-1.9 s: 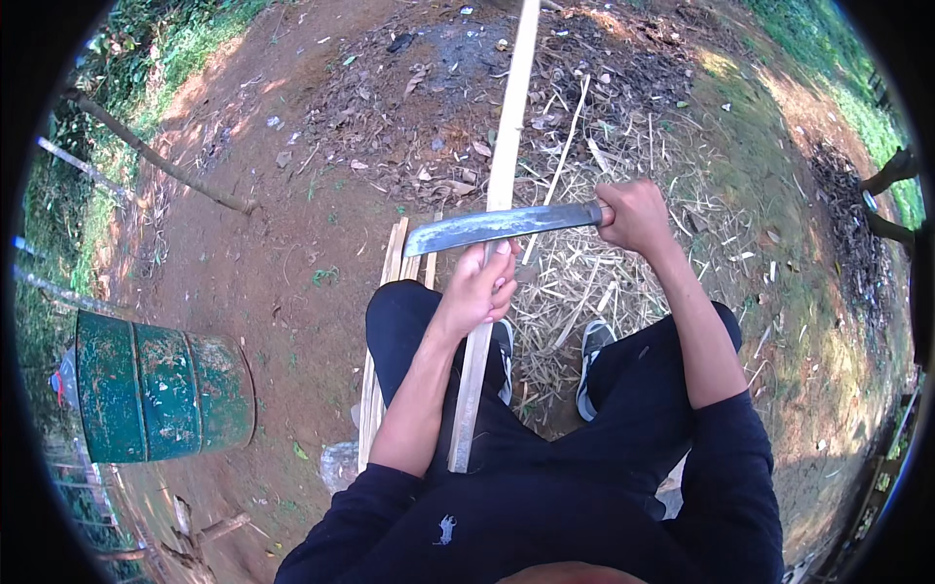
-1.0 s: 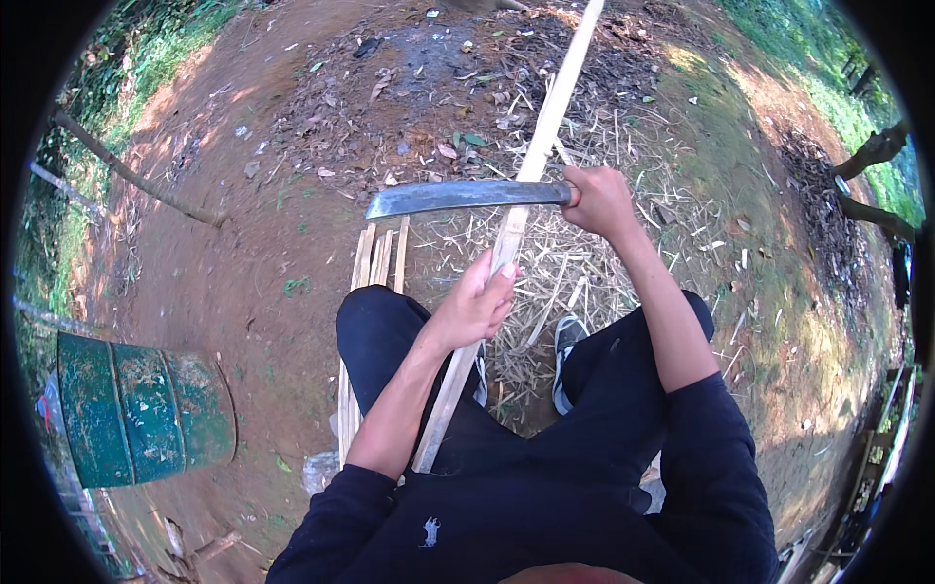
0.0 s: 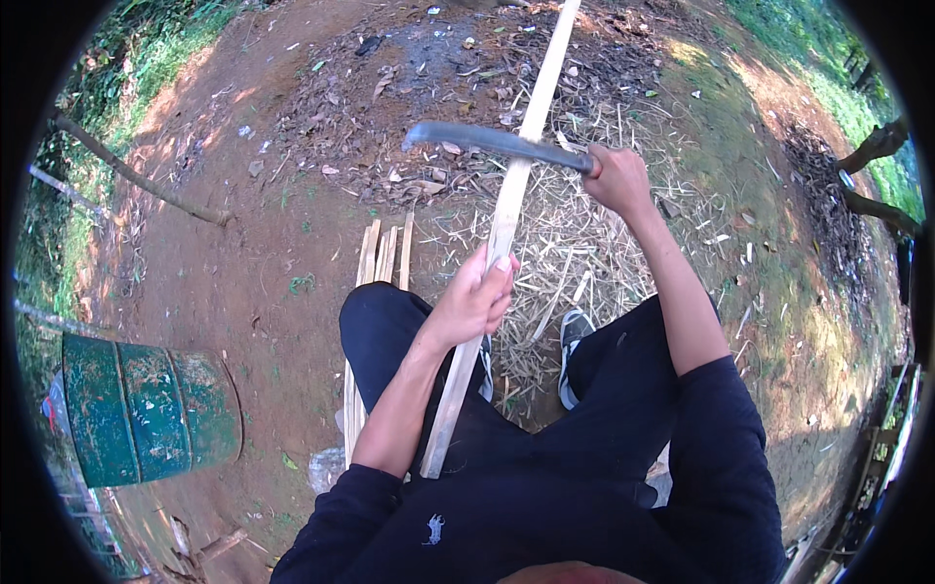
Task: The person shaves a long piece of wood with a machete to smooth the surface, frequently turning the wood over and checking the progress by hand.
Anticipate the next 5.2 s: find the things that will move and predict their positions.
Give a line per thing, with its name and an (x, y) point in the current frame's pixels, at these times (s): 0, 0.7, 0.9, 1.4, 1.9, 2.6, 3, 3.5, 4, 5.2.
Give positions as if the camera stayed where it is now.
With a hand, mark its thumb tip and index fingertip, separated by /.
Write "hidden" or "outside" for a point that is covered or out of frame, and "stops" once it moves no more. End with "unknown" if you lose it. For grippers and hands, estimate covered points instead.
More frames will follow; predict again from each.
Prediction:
long pale wooden slat: (504, 226) (502, 224) (508, 221) (496, 204) (504, 222) (524, 234) (539, 242) (540, 260) (554, 271) (483, 264)
machete with reddish handle: (514, 145) (509, 150) (520, 147) (479, 221) (516, 147) (507, 200) (549, 204) (627, 117) (676, 139) (681, 155)
left hand: (507, 263)/(517, 268) (506, 263)/(515, 268) (508, 266)/(517, 272) (496, 264)/(507, 268) (514, 245)/(530, 245) (521, 269)/(537, 268) (531, 289)/(549, 296) (536, 279)/(551, 289) (541, 316)/(555, 326) (472, 304)/(493, 309)
right hand: (592, 163)/(596, 166) (587, 177)/(594, 181) (590, 163)/(595, 169) (572, 190)/(577, 193) (580, 182)/(584, 181) (588, 201)/(593, 196) (610, 195)/(620, 195) (664, 155)/(671, 161) (705, 174)/(708, 176) (679, 199)/(688, 210)

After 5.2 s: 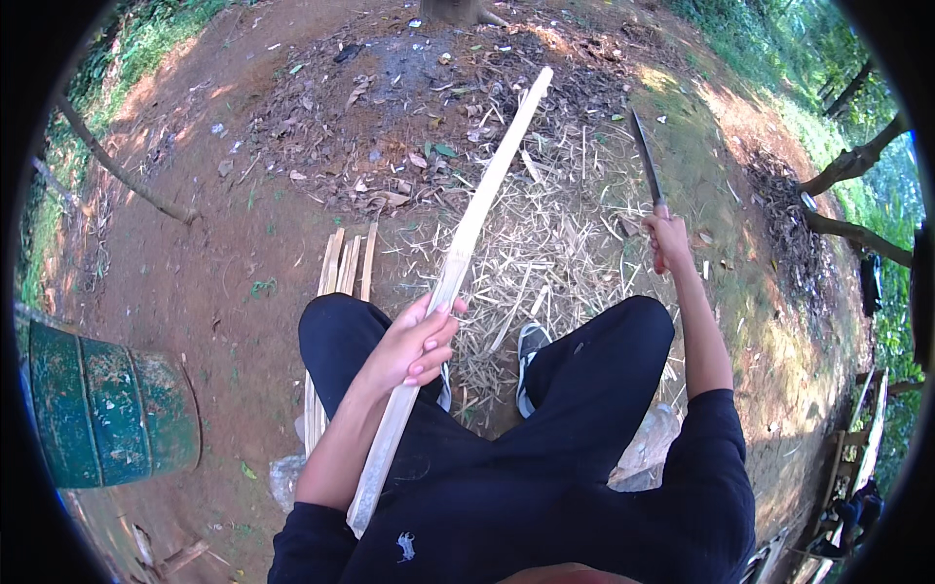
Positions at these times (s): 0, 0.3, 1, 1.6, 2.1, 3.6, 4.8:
long pale wooden slat: (456, 266) (478, 198) (495, 215) (512, 240) (503, 237) (483, 216) (428, 209)
machete with reddish handle: (650, 175) (563, 97) (503, 146) (547, 132) (566, 130) (492, 223) (543, 154)
left hand: (444, 304)/(464, 310) (481, 212)/(499, 215) (488, 251)/(503, 258) (505, 275)/(518, 283) (499, 266)/(510, 275) (478, 257)/(475, 250) (421, 215)/(438, 223)
right hand: (645, 216)/(653, 227) (573, 176)/(590, 185) (559, 195)/(576, 197) (596, 170)/(603, 182) (595, 176)/(599, 185) (566, 216)/(570, 213) (585, 199)/(596, 203)

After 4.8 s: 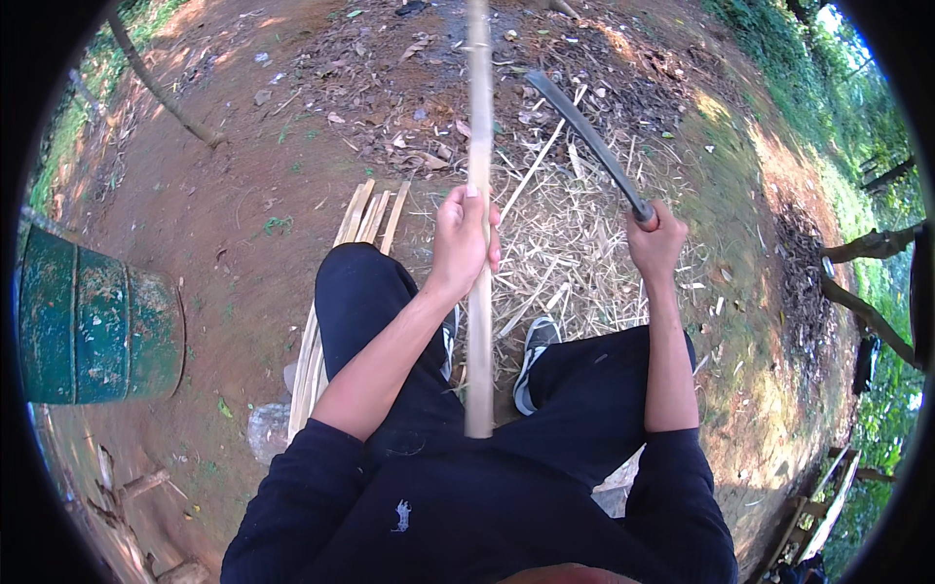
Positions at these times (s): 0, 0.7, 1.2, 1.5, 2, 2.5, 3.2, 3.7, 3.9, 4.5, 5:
long pale wooden slat: (479, 182) (354, 175) (380, 189) (402, 199) (455, 230) (460, 233) (520, 266) (509, 263) (495, 256) (490, 264) (487, 265)
machete with reddish handle: (602, 155) (667, 144) (534, 138) (573, 116) (657, 123) (621, 125) (526, 189) (534, 194) (503, 192) (562, 176) (543, 177)
left hand: (472, 186)/(486, 199) (407, 156)/(398, 158) (474, 183)/(463, 178) (458, 187)/(500, 193) (459, 226)/(501, 237) (425, 241)/(394, 263) (545, 226)/(553, 265) (526, 250)/(513, 276) (514, 244)/(503, 270) (514, 241)/(504, 273) (511, 255)/(506, 280)
right hand: (633, 210)/(643, 217) (633, 195)/(652, 171) (552, 207)/(567, 186) (573, 203)/(589, 188) (602, 206)/(618, 194) (599, 207)/(621, 188) (592, 235)/(602, 239) (601, 216)/(607, 217) (566, 231)/(571, 235) (617, 210)/(621, 216) (598, 224)/(601, 230)

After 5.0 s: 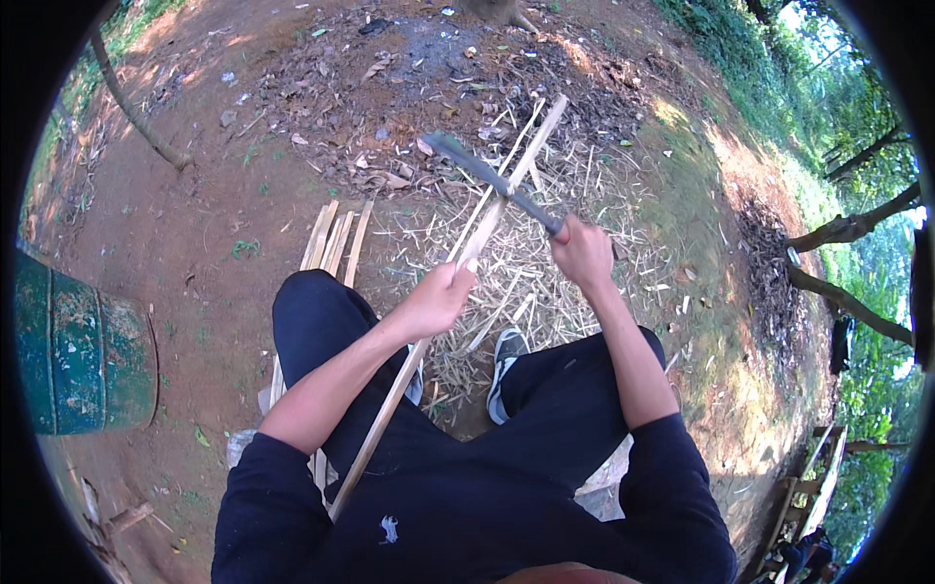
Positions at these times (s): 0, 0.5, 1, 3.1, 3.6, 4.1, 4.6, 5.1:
long pale wooden slat: (456, 279) (461, 291) (461, 293) (462, 284) (464, 281) (469, 284) (475, 278) (484, 274)
machete with reddish handle: (507, 190) (509, 225) (652, 204) (608, 149) (646, 194) (597, 138) (576, 151) (655, 187)
left hand: (479, 268)/(476, 292) (475, 284)/(473, 311) (434, 300)/(464, 339) (454, 281)/(462, 314) (450, 277)/(461, 312) (451, 279)/(463, 319) (449, 280)/(454, 321) (455, 282)/(465, 322)
right hand: (563, 233)/(566, 239) (577, 235)/(585, 241) (627, 217)/(630, 222) (616, 195)/(617, 205) (627, 210)/(627, 215) (595, 209)/(603, 222) (579, 213)/(589, 227) (628, 209)/(636, 224)

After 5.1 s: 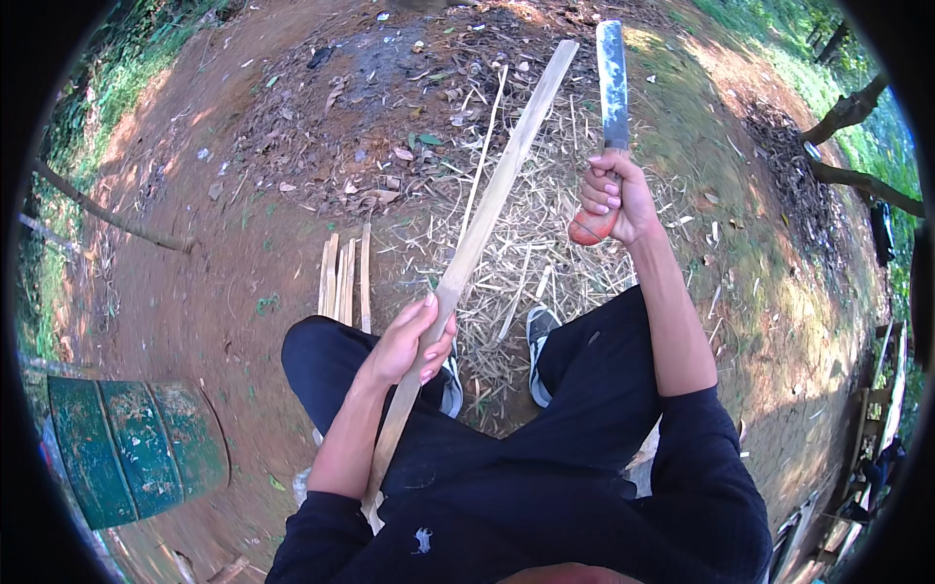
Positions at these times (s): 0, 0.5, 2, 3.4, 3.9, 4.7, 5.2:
long pale wooden slat: (456, 276) (414, 270) (423, 271) (426, 272) (429, 265) (456, 282) (456, 281)
machete with reddish handle: (615, 124) (562, 139) (541, 139) (542, 147) (545, 137) (548, 134) (550, 125)
left hand: (429, 293)/(451, 329) (395, 274)/(424, 305) (408, 280)/(430, 311) (411, 282)/(432, 315) (413, 279)/(435, 312) (438, 297)/(450, 330) (441, 290)/(454, 323)
right hand: (594, 157)/(607, 172) (558, 197)/(577, 207) (542, 211)/(558, 215) (561, 232)/(582, 226) (563, 216)/(574, 211) (570, 210)/(586, 206) (581, 202)/(594, 195)

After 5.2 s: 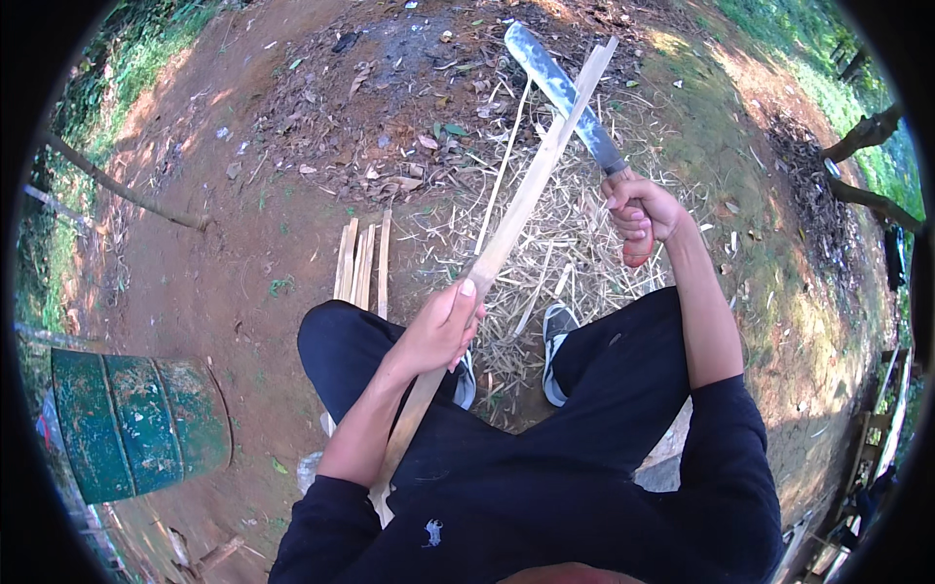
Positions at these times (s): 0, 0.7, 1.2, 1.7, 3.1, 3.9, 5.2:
long pale wooden slat: (482, 274) (465, 206) (525, 41) (501, 86) (579, 86) (512, 99) (516, 116)
machete with reddish handle: (584, 124) (642, 92) outside outside (679, 15) (542, 101) (524, 224)
left hand: (467, 282)/(477, 317) (454, 227)/(447, 249) (556, 68)/(518, 75) (534, 158)/(522, 173) (533, 213)/(514, 187) (515, 192)/(506, 185) (517, 34)/(454, 1)
right hand: (610, 203)/(624, 197) (623, 177)/(639, 185) (702, 26)/(713, 49) (562, 63)/(614, 93) (634, 139)/(663, 158) (570, 214)/(594, 226) (536, 281)/(549, 279)

